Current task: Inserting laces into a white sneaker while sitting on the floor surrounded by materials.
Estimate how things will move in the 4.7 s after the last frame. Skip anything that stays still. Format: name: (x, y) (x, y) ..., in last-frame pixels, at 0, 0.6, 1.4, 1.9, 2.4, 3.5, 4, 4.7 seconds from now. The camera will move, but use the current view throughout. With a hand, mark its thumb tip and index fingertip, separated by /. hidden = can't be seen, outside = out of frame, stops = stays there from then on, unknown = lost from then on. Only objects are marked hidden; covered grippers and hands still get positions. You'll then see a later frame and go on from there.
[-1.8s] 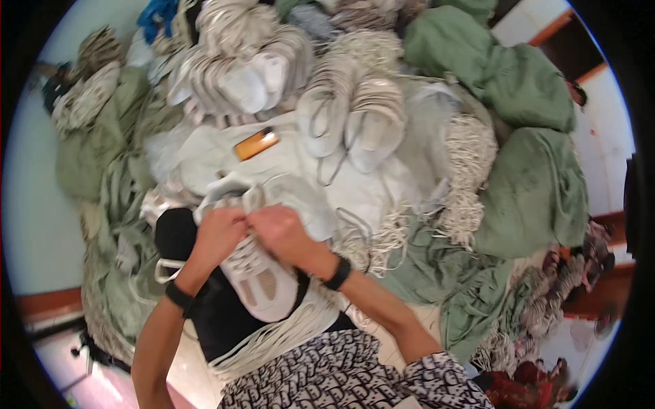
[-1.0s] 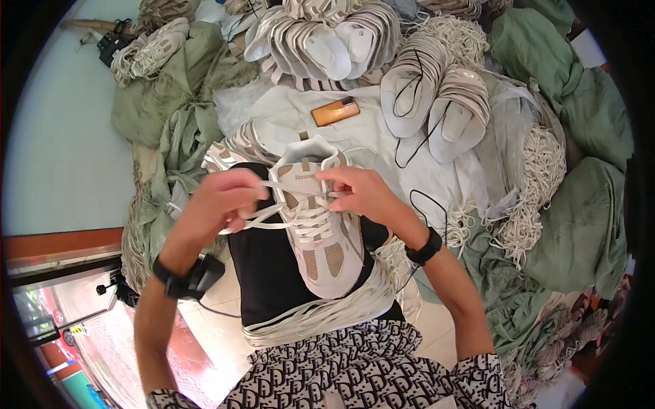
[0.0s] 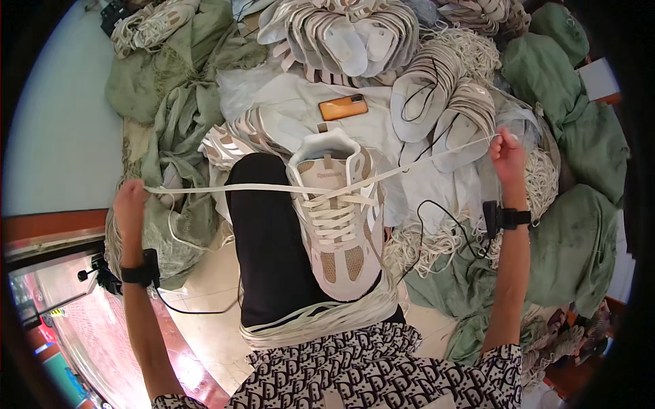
flat cream shoelace: (332, 208) (331, 207) (329, 208) (330, 205) (326, 215) (330, 205) (323, 211) (313, 217)
left hand: (141, 184)/(143, 177) (293, 195)/(303, 182) (224, 187)/(225, 184) (215, 189)/(218, 181) (135, 170)/(148, 153) (168, 186)/(171, 179) (293, 196)/(291, 197) (290, 210)/(294, 204)
right hand: (506, 129)/(498, 128) (512, 136)/(512, 135) (361, 187)/(355, 184) (400, 179)/(398, 175) (513, 150)/(513, 141) (519, 159)/(517, 147) (328, 207)/(335, 201) (323, 229)/(326, 219)

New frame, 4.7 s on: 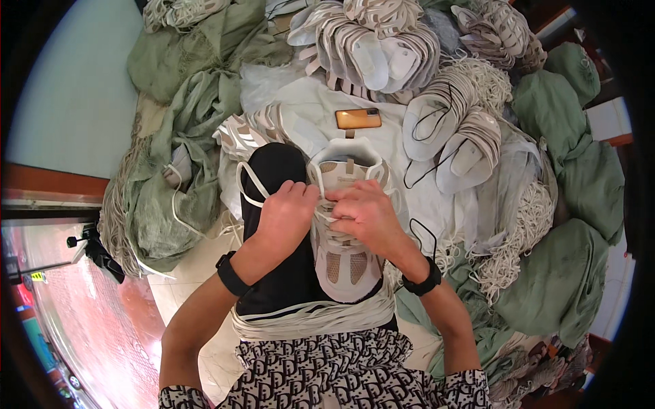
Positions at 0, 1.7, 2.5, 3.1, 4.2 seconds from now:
white and beige sneaker upper: (346, 227) (350, 224) (347, 227) (367, 226) (344, 218)
flat cream shoelace: (326, 214) (339, 216) (335, 220) (342, 217) (338, 204)
left hand: (303, 204)/(309, 199) (333, 189)/(336, 186) (349, 191)/(350, 193) (339, 187)/(342, 189) (280, 146)/(280, 143)
right hand: (335, 226)/(339, 217) (367, 208)/(368, 204) (366, 198)/(371, 191) (319, 218)/(321, 211) (354, 192)/(360, 189)

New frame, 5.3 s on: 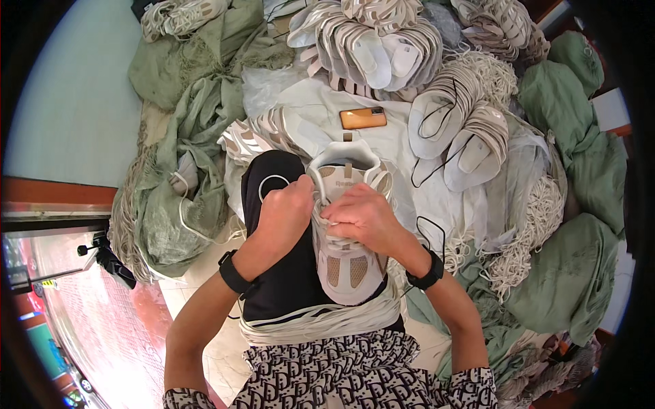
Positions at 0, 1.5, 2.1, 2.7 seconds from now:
flat cream shoelace: (326, 219) (342, 216) (340, 221) (330, 210)
left hand: (308, 193)/(306, 191) (346, 183)/(346, 180) (362, 191)/(360, 191) (248, 85)/(250, 81)
right hand: (333, 232)/(331, 222) (376, 196)/(378, 191) (371, 193)/(375, 190) (402, 197)/(402, 180)

